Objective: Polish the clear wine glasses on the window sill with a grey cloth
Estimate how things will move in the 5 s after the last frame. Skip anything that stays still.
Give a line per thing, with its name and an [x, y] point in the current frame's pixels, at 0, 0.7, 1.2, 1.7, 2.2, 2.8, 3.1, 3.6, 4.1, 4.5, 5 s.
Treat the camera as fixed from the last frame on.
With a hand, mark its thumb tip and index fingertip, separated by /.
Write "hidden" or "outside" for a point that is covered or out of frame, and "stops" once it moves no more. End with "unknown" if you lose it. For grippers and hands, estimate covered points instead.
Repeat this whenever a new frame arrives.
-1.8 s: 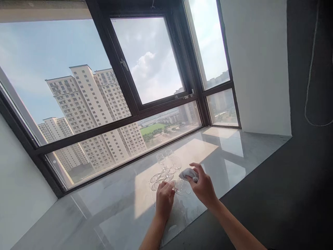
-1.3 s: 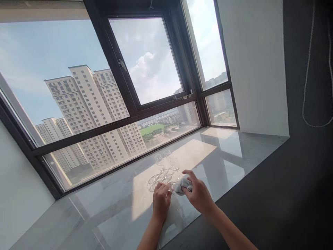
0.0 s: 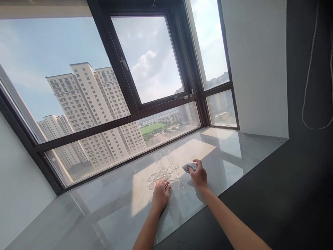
clear wine glass: [166, 176] [165, 175] [164, 178] [120, 185] [121, 182] stops
clear wine glass: hidden hidden hidden [161, 172] [161, 172] [161, 174] [154, 180] [131, 196] [115, 190] stops
left hand: [169, 186]/[170, 185] [161, 183]/[162, 186] [173, 198]/[173, 188] [133, 198]/[129, 195] [134, 193]/[136, 193] [171, 189]/[167, 179] [167, 202]/[164, 189] [142, 228]/[139, 211] [124, 212]/[120, 204] stops

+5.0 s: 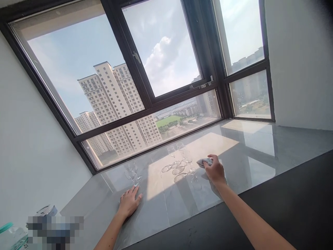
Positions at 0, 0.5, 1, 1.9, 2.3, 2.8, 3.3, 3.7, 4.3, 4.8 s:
clear wine glass: [188, 164] [188, 164] [189, 164] [126, 192] stops
clear wine glass: [171, 151] [171, 151] [171, 151] [171, 151] [171, 151] [172, 153] [172, 157] [147, 169] [144, 168] [144, 168]
left hand: [140, 194]/[138, 187] [148, 193]/[148, 188] [197, 178]/[196, 170] [133, 213]/[135, 203] [134, 206]/[135, 205] [180, 172]/[177, 164] [183, 173]/[181, 169] [162, 186]/[158, 180] [169, 177]/[164, 171] [197, 169]/[193, 164]

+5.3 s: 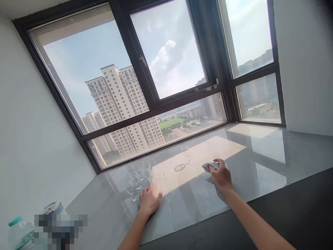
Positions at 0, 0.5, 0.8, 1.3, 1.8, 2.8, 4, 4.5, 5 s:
grey cloth: [210, 166] [210, 166] [210, 166] [209, 167] [210, 167] [211, 167] [211, 166] [209, 167] [172, 173]
clear wine glass: [185, 151] [185, 151] [185, 151] [185, 152] [174, 174] [138, 193] [140, 187] [176, 174] [167, 176]
left hand: [161, 192]/[157, 185] [155, 190]/[151, 183] [170, 189]/[167, 182] [197, 169]/[192, 163] [187, 207]/[183, 191] [150, 205]/[151, 216] [146, 190]/[142, 189] [170, 179]/[171, 183] [163, 179]/[166, 182]
right hand: [211, 165]/[213, 161] [211, 165]/[213, 161] [211, 165]/[213, 161] [212, 165]/[213, 161] [211, 165]/[213, 161] [211, 165]/[215, 162] [211, 165]/[215, 161] [210, 165]/[213, 161] [176, 173]/[172, 166]

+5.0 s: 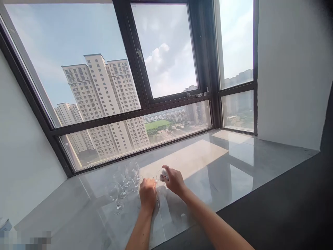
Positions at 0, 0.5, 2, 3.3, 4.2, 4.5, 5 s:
grey cloth: [164, 175] [174, 169] [178, 165] [172, 172] stops
clear wine glass: [133, 181] [133, 181] [133, 181] [133, 181] [134, 177] [134, 178] [139, 175]
clear wine glass: [160, 178] [166, 175] [159, 172] [174, 154] stops
left hand: [154, 182]/[156, 185] [158, 182]/[161, 184] [158, 187]/[160, 181] [138, 181]/[132, 177] [138, 181]/[130, 180] [138, 182]/[132, 180] [140, 181]/[137, 178]
right hand: [168, 175]/[164, 168] [174, 170]/[175, 163] [179, 164]/[182, 159] [174, 171]/[174, 162] [174, 170]/[173, 163] stops

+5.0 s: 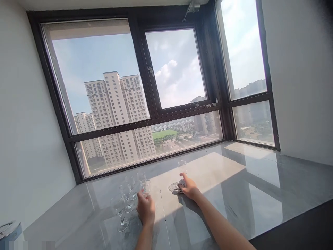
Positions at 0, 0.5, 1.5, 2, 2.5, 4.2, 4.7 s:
grey cloth: [181, 185] [180, 184] [179, 181] [179, 184] [195, 172] [184, 178] [184, 177]
clear wine glass: [145, 188] [150, 189] [172, 191] [168, 192] [175, 187] [179, 177] [178, 176]
left hand: [145, 196]/[142, 191] [149, 195]/[146, 189] [163, 195]/[167, 191] [159, 197]/[163, 192] [176, 194]/[178, 199] [184, 186]/[185, 183] [183, 184]/[185, 184]
right hand: [182, 185]/[179, 177] [181, 185]/[179, 175] [180, 181]/[180, 174] [178, 183]/[179, 175] [196, 170]/[203, 166] [185, 178]/[188, 170] [185, 178]/[188, 170]

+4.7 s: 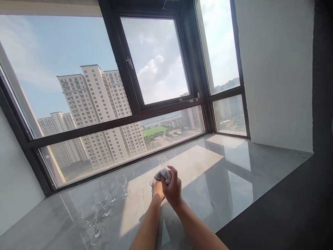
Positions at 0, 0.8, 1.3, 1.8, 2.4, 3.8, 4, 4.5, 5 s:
grey cloth: [163, 175] [161, 179] [153, 192] [152, 188] [160, 180] [189, 165] stops
clear wine glass: [91, 220] [91, 220] [118, 208] [149, 193] [151, 187] [156, 192] [163, 191] [171, 180] [169, 177]
clear wine glass: [160, 174] [165, 168] stops
left hand: [166, 181]/[168, 180] [96, 229]/[74, 226] [118, 219]/[123, 214] [146, 199]/[151, 199] [143, 196]/[145, 192] [158, 204]/[160, 207] [167, 204]/[170, 202] [174, 190]/[171, 183] [173, 187]/[171, 182]
right hand: [165, 176]/[167, 167] [161, 178]/[164, 169] [154, 191]/[152, 181] [154, 190]/[151, 181] [159, 180]/[162, 171] [189, 163]/[193, 158] [186, 166]/[189, 160] [189, 165]/[192, 160] [189, 165]/[192, 160]

